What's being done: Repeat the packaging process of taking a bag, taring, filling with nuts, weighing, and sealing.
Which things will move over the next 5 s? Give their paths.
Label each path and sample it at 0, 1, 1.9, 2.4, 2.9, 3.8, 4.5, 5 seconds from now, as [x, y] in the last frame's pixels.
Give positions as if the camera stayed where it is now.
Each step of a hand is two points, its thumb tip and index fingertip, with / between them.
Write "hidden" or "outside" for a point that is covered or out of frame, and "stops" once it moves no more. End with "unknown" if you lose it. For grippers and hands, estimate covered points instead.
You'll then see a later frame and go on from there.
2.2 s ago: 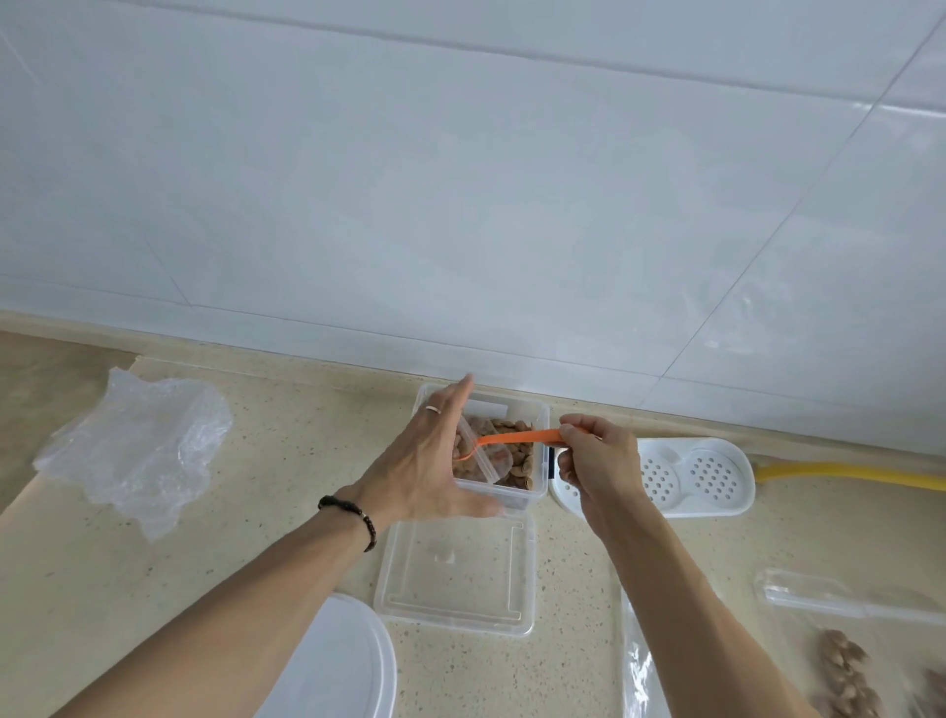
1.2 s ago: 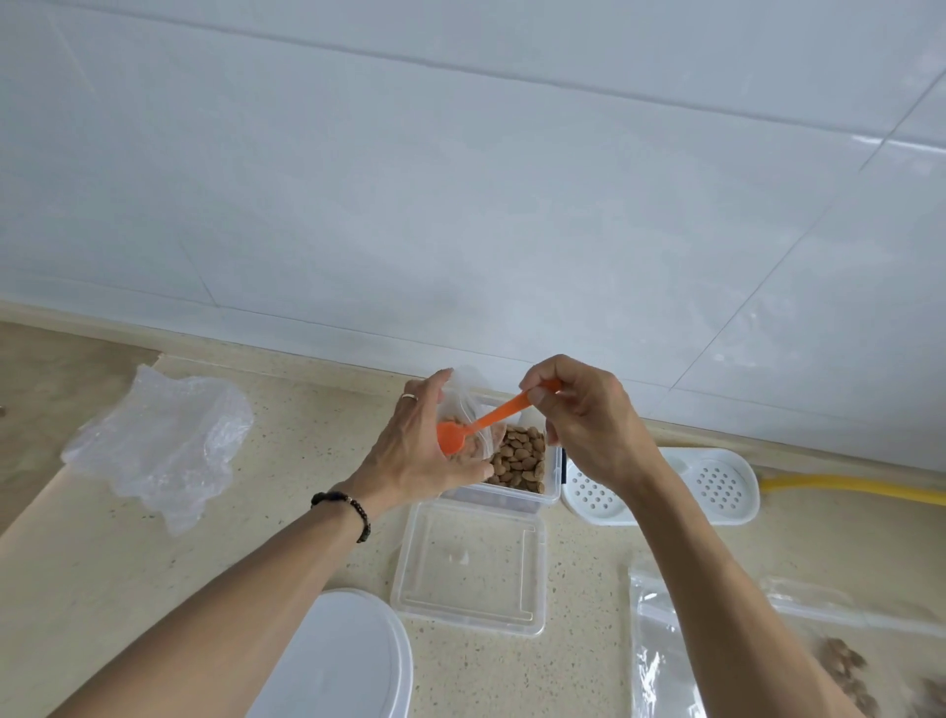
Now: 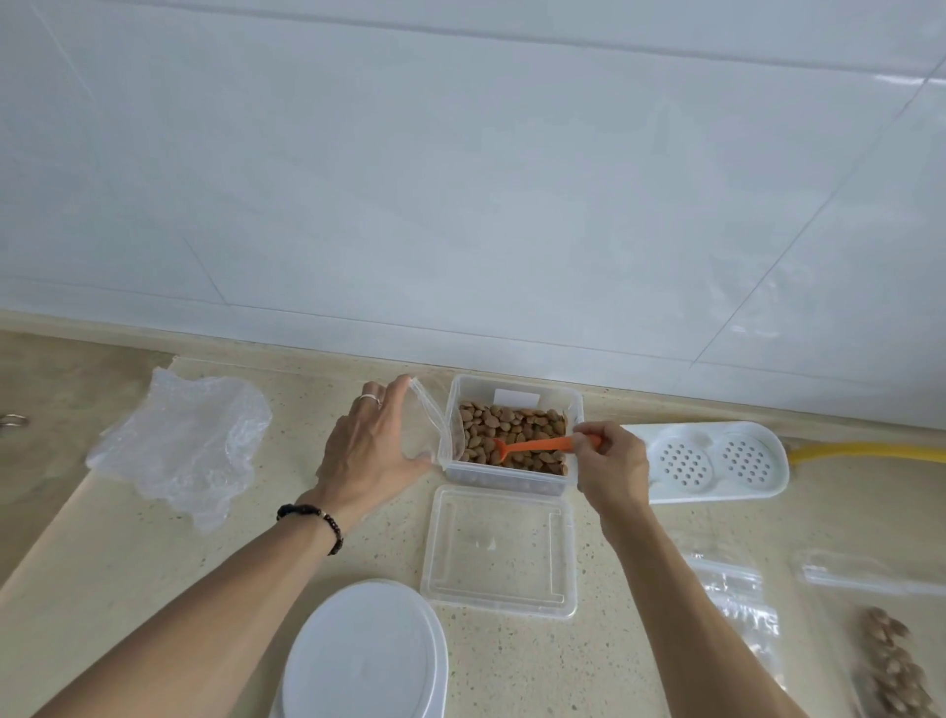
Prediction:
orange plastic spoon: [542, 444] [575, 392] [565, 389] [550, 373] [549, 377] [538, 437] [579, 382] [539, 390]
clear zip bag with nuts: [426, 426] [479, 413] [494, 414] [488, 403] [478, 398] [435, 415] [483, 408] [476, 412]
left hand: [433, 450]/[407, 371] [480, 433]/[468, 367] [497, 436]/[492, 356] [525, 435]/[477, 338] [514, 431]/[476, 347] [461, 445]/[425, 361] [508, 434]/[477, 360] [505, 437]/[467, 355]
right hand: [581, 434]/[571, 429] [644, 396]/[639, 389] [610, 375]/[602, 375] [590, 361]/[578, 362] [607, 364]/[597, 364] [586, 433]/[573, 426] [648, 380]/[637, 371] [583, 376]/[572, 377]

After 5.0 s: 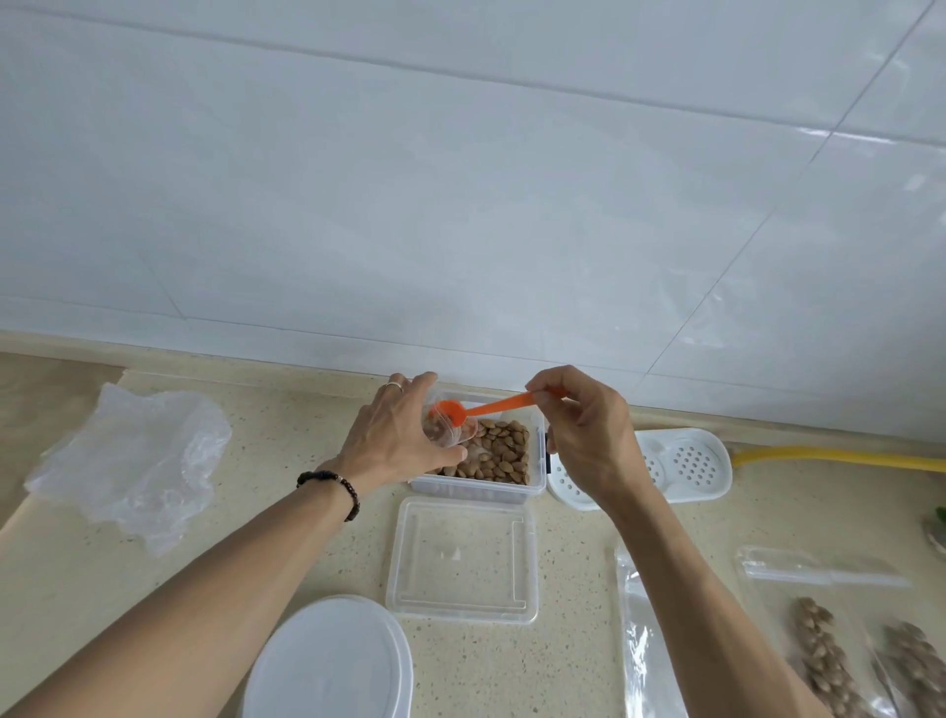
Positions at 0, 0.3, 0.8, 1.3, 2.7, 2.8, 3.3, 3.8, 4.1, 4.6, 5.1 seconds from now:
orange plastic spoon: [500, 406] [503, 404] [538, 430] [498, 450] [497, 411] [498, 404] [520, 419] outside outside outside outside
clear zip bag with nuts: [440, 425] [441, 428] [425, 432] [400, 443] [442, 424] [443, 426] [425, 427] [454, 621] [448, 709] [423, 708] [342, 681]
left hand: [469, 449]/[432, 369] [471, 449]/[430, 372] [446, 460]/[413, 387] [419, 473]/[386, 399] [474, 445]/[431, 366] [474, 444]/[428, 366] [455, 463]/[415, 390] [457, 699]/[458, 553] outside/[469, 625] outside/[460, 603] [339, 634]/[350, 624]
right hand: [542, 391]/[531, 393] [550, 390]/[537, 393] [579, 416]/[568, 414] [545, 443]/[532, 437] [541, 395]/[527, 400] [540, 390]/[527, 394] [587, 435]/[574, 419] outside outside outside [463, 658]/[449, 658]

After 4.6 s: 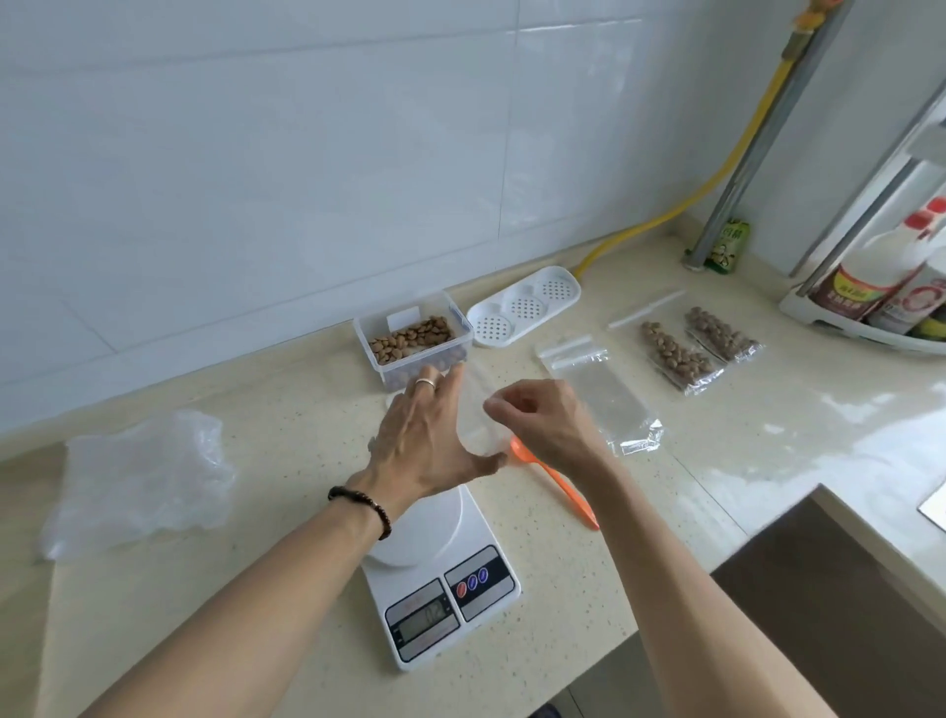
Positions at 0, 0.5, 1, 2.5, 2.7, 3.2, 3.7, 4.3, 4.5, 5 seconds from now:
clear zip bag with nuts: [473, 422] [419, 472] [424, 491] [420, 504] [420, 504] [436, 493] [420, 393] [498, 341] [519, 309] [572, 306]
left hand: [513, 459]/[462, 360] [400, 446]/[404, 438] [399, 456]/[398, 433] [405, 583]/[353, 526] [422, 514]/[386, 468] [457, 416]/[448, 398] [419, 338]/[424, 347] [487, 263]/[488, 276] [508, 249]/[511, 261] [535, 236]/[538, 250]
right hand: [489, 399]/[491, 418] [480, 398]/[472, 404] [503, 409]/[497, 406] [478, 518]/[476, 467] [504, 476]/[508, 440] [498, 438]/[504, 420] [442, 352]/[446, 352] [491, 268]/[505, 279] [534, 244]/[545, 264] [573, 224]/[571, 248]

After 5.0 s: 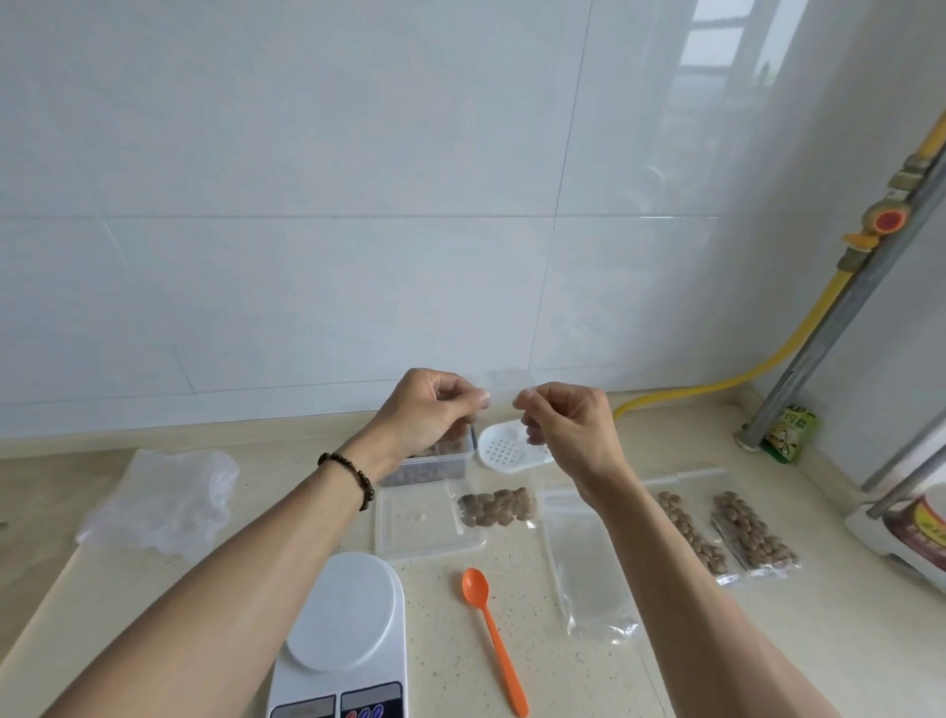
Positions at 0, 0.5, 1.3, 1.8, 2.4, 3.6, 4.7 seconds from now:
clear zip bag with nuts: [498, 466] [494, 464] [664, 474] [675, 523] [667, 522] [685, 522] [685, 522]
clear zip bag: [585, 565] [585, 565] [585, 565] [585, 565] [585, 565] [586, 519] [320, 596]
left hand: [485, 395]/[485, 407] [482, 377]/[482, 391] [658, 473]/[622, 454] [697, 543]/[674, 529] [656, 535]/[631, 501] [558, 494]/[568, 495] [290, 548]/[293, 558]
right hand: [524, 392]/[516, 412] [512, 382]/[511, 398] [695, 478]/[710, 501] [717, 538]/[715, 526] [701, 529]/[684, 519] [611, 484]/[610, 485] [410, 555]/[419, 535]

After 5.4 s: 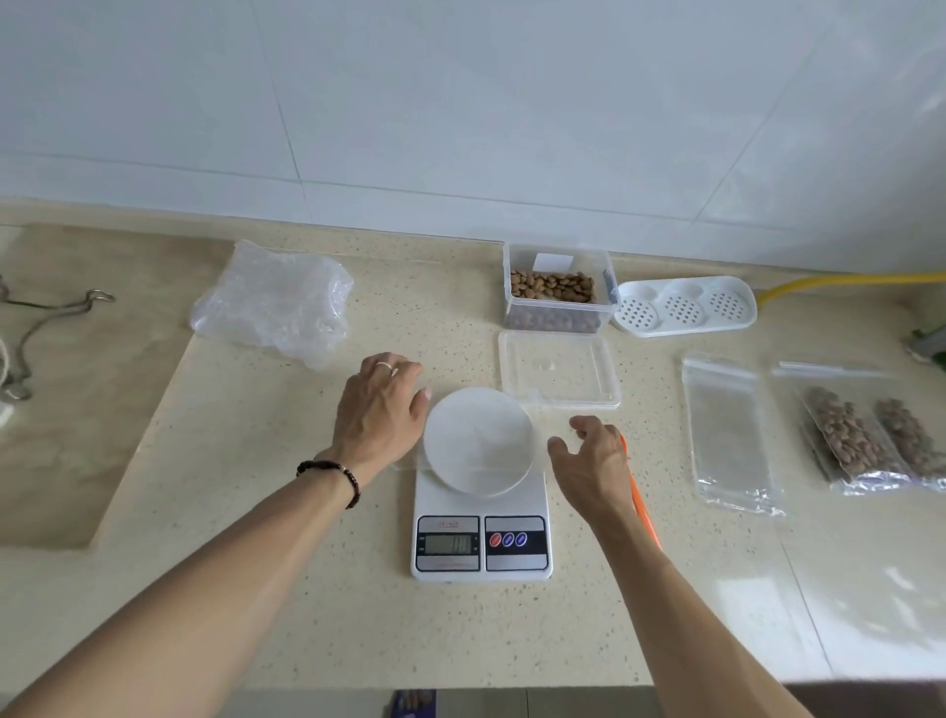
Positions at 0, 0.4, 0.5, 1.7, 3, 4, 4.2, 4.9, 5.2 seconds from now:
orange plastic spoon: [639, 500] [639, 500] [639, 500] [639, 500] [629, 473] [610, 331] [622, 308] [593, 280] [586, 275]
clear zip bag: [470, 435] [470, 435] [470, 435] [470, 435] [470, 435] [592, 351] [609, 330] [524, 276] [495, 258]
left hand: [421, 389]/[415, 373] [424, 554]/[403, 507] [424, 588]/[400, 533] [434, 609]/[406, 541] [536, 448]/[519, 384] [602, 396]/[563, 280] [613, 366]/[578, 265] [540, 314]/[510, 248] [512, 297]/[484, 240]
right hand: [554, 440]/[573, 421] [534, 534]/[552, 486] [533, 558]/[548, 502] [514, 587]/[520, 533] [635, 493]/[621, 488] [591, 349]/[583, 357] [608, 328]/[601, 339] [607, 290]/[592, 282] [599, 284]/[595, 277]

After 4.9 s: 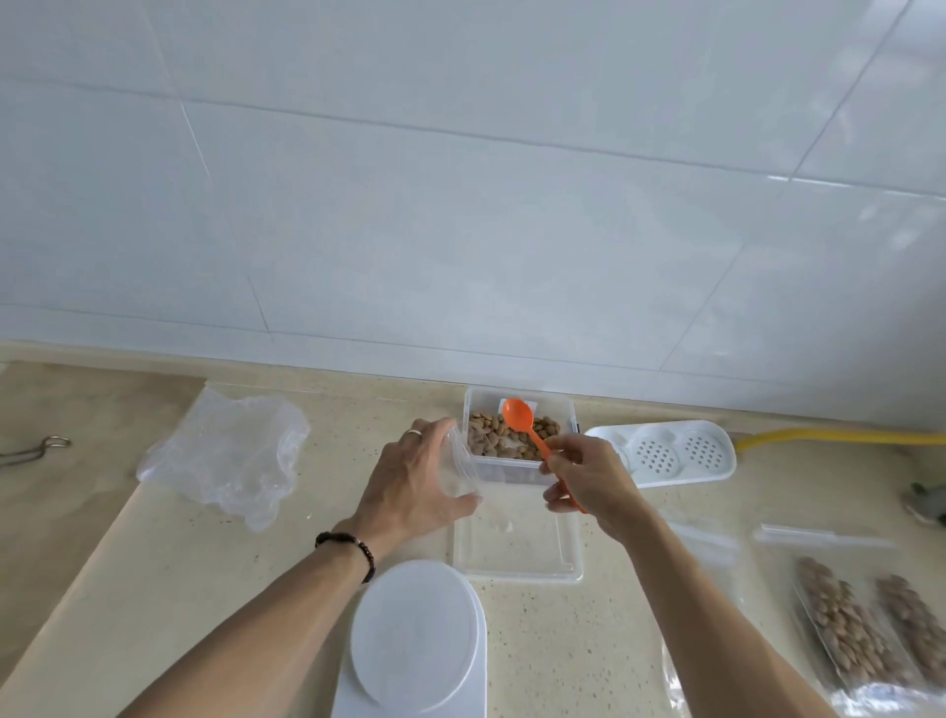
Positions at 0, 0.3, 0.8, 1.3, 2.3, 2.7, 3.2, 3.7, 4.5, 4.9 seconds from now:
orange plastic spoon: [542, 449] [539, 434] [548, 416] [534, 438] [541, 377] [545, 371] [553, 411] [535, 432] [542, 370] [552, 372]
clear zip bag: [455, 463] [433, 434] [448, 418] [447, 421] [491, 397] [492, 403] [457, 418] [455, 418] [494, 404] [489, 403]
left hand: [479, 493]/[454, 417] [457, 466]/[435, 401] [469, 447]/[451, 386] [464, 454]/[445, 391] [520, 422]/[481, 372] [512, 426]/[477, 369] [473, 446]/[446, 387] [470, 446]/[447, 385] [506, 425]/[477, 368] [501, 429]/[473, 371]
right hand: [556, 460]/[542, 450] [553, 447]/[549, 438] [592, 404]/[580, 400] [576, 428]/[563, 423] [590, 364]/[574, 360] [599, 360]/[582, 354] [593, 407]/[580, 401] [583, 435]/[573, 426] [586, 355]/[569, 352] [608, 361]/[592, 354]

